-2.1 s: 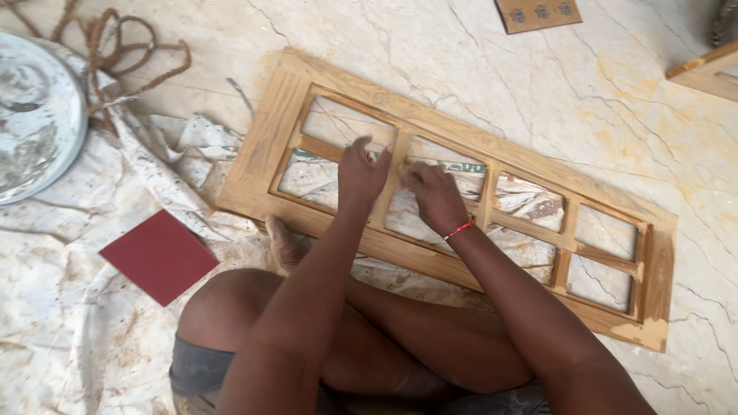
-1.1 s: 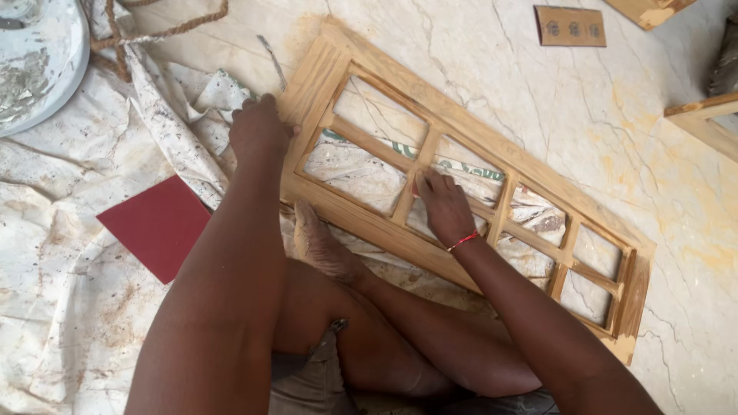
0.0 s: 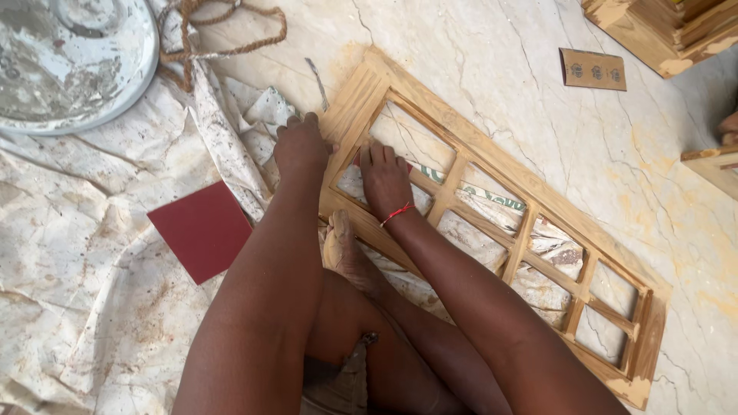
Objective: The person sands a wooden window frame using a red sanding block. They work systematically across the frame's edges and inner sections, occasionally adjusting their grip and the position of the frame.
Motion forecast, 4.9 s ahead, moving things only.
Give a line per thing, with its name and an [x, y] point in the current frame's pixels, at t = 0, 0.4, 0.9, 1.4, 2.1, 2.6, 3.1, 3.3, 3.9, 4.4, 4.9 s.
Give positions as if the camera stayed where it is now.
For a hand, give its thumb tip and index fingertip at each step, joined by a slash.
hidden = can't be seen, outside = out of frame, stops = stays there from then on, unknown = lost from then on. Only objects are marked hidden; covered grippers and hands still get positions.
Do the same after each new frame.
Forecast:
folded red sandpaper: [381, 157] [371, 131] [359, 161] [373, 132] [363, 155] [379, 121] [388, 102] [361, 144] [352, 157] [350, 152] [366, 132]
wooden eight-pane window frame: [487, 226] [491, 218] [489, 230] [493, 227] [497, 230] [502, 228] [501, 230] [499, 226] [499, 231] [498, 223] [494, 220]
left hand: [335, 144]/[313, 123] [334, 146]/[313, 122] [334, 147]/[313, 125] [334, 145]/[312, 125] [336, 141]/[314, 121] [337, 143]/[317, 111] [337, 138]/[318, 109] [336, 137]/[317, 110] [335, 134]/[316, 105] [333, 131]/[313, 101] [330, 132]/[310, 103]
right hand: [370, 157]/[368, 141] [369, 155]/[367, 141] [361, 165]/[355, 149] [374, 148]/[367, 127] [380, 165]/[368, 159] [381, 111]/[378, 119] [390, 90]/[389, 98] [365, 129]/[366, 130] [356, 132]/[362, 130] [346, 149]/[353, 151] [350, 146]/[354, 143]

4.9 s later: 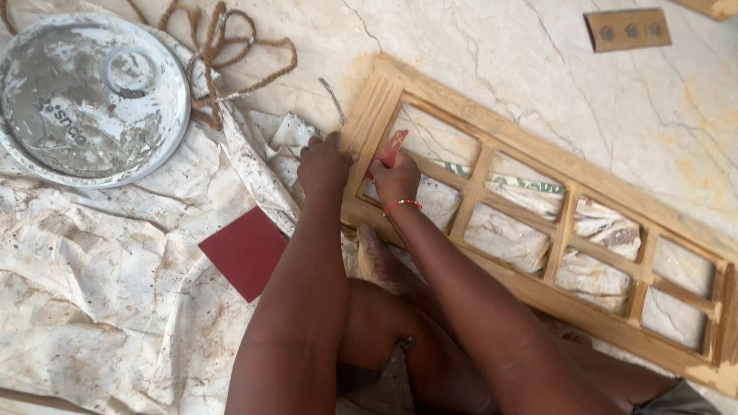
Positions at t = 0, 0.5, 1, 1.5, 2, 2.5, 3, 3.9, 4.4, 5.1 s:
folded red sandpaper: [389, 152] [377, 169] [377, 171] [386, 158] [391, 155] [385, 153] [383, 162] [379, 161] [374, 167] [376, 183]
wooden eight-pane window frame: [528, 217] [529, 224] [528, 218] [527, 216] [525, 218] [525, 220] [527, 219] [526, 216] [523, 215] [524, 231]
right hand: [375, 167]/[379, 164] [366, 172]/[373, 161] [366, 174]/[368, 165] [366, 174]/[374, 164] [368, 169]/[377, 163] [360, 175]/[371, 164] [364, 182]/[375, 172] [355, 185]/[362, 175] [354, 195]/[363, 188] [358, 200]/[372, 189]

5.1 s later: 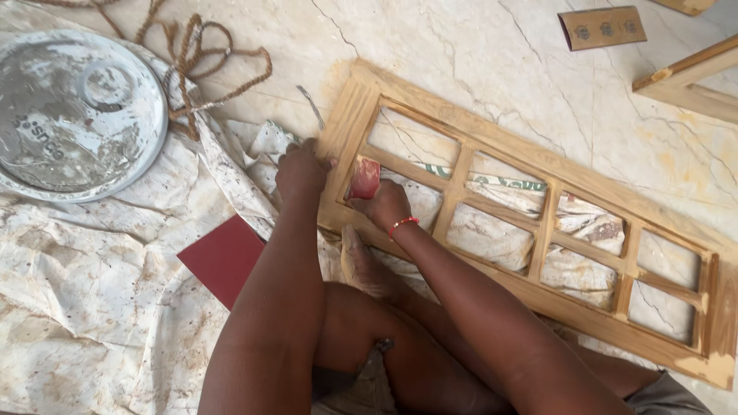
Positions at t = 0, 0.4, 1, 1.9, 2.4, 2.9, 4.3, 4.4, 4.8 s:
folded red sandpaper: [364, 179] [366, 162] [362, 161] [393, 189] [372, 179] [419, 206] [511, 252] [510, 257] [489, 262]
left hand: [335, 156]/[313, 136] [335, 156]/[311, 135] [335, 156]/[311, 135] [334, 158]/[311, 135] [339, 161]/[316, 139] [338, 164]/[313, 142] [333, 174]/[307, 153] stops
right hand: [346, 196]/[360, 184] [343, 187]/[355, 180] [342, 187]/[355, 181] [380, 212]/[395, 205] [358, 207]/[378, 203] [407, 227]/[426, 223] [521, 260]/[519, 254] [518, 265]/[515, 255] [501, 271]/[501, 260]

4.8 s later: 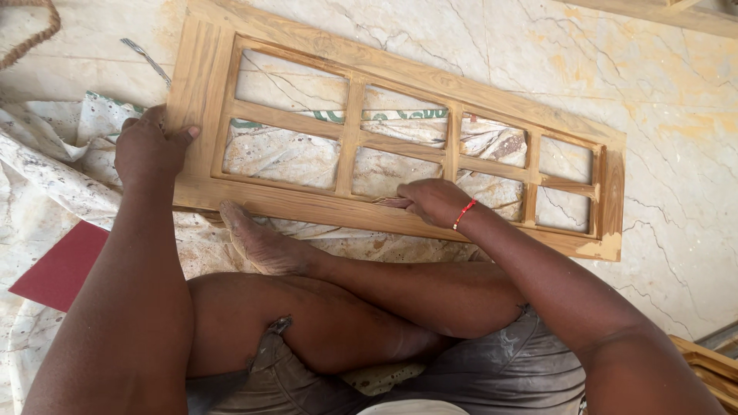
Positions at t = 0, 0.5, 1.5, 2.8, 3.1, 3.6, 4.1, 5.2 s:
folded red sandpaper: [394, 202] [387, 199] [306, 184] [427, 205] [406, 210] [408, 209] [524, 239] [529, 222]
wooden eight-pane window frame: [409, 149] [411, 145] [415, 144] [414, 145] [412, 154] [408, 155] [400, 161] [405, 154]
left hand: [197, 132]/[157, 108] [196, 131]/[155, 107] [192, 122]/[154, 100] [202, 131]/[169, 114] [211, 131]/[173, 113] [208, 139]/[171, 124] [200, 135]/[182, 126] [247, 129]/[229, 100]
right hand: [406, 208]/[406, 197] [390, 204]/[383, 199] [296, 182]/[307, 184] [426, 208]/[427, 206] [404, 218]/[403, 214] [422, 222]/[421, 217] [521, 240]/[519, 239] [533, 229]/[529, 223]

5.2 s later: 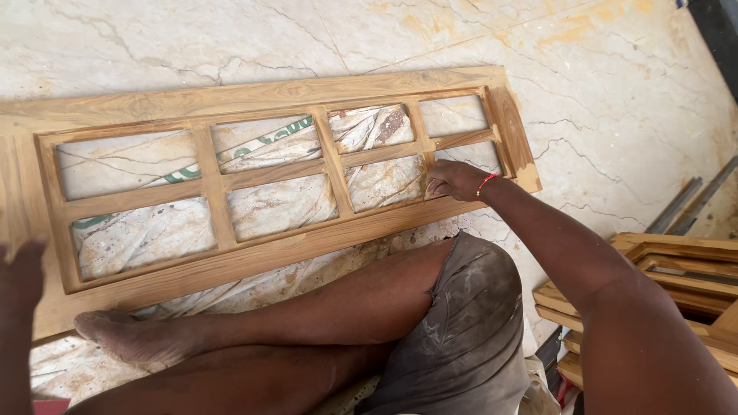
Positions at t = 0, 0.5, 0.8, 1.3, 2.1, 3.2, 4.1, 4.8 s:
folded red sandpaper: [431, 184] [421, 179] [373, 193] [404, 185] [327, 210] [458, 173] [465, 176] [458, 187]
wooden eight-pane window frame: [283, 172] [271, 165] [265, 172] stops
left hand: [69, 236]/[34, 216] [308, 241]/[288, 202] [310, 250]/[289, 216] [312, 252]/[291, 211] [313, 254]/[288, 217] [314, 253]/[289, 219] [316, 253]/[290, 219] [320, 253]/[293, 219]
right hand: [438, 190]/[432, 185] [423, 189]/[426, 182] [373, 199]/[376, 193] [403, 191]/[407, 184] [335, 214]/[337, 205] [453, 179]/[460, 173] [461, 182]/[467, 175] [472, 179]/[473, 175]

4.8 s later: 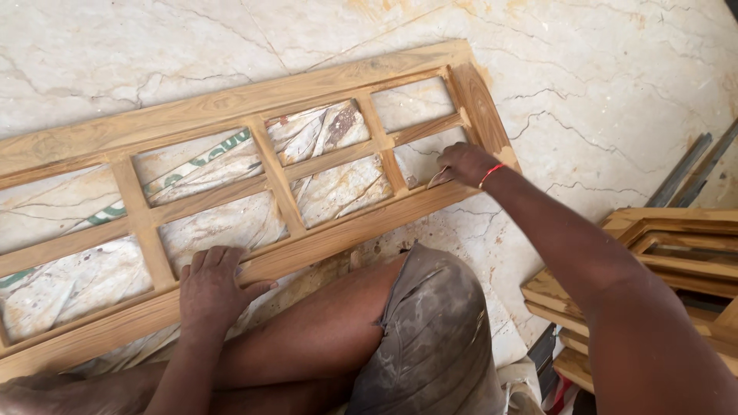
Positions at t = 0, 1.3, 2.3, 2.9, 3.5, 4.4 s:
folded red sandpaper: [439, 176] [462, 169] [460, 165] [450, 173] [465, 169] [485, 56]
right hand: [454, 165]/[454, 161] [465, 167]/[466, 161] [473, 159]/[464, 162] [448, 178]/[442, 174] [463, 178]/[458, 174] [476, 56]/[466, 59]

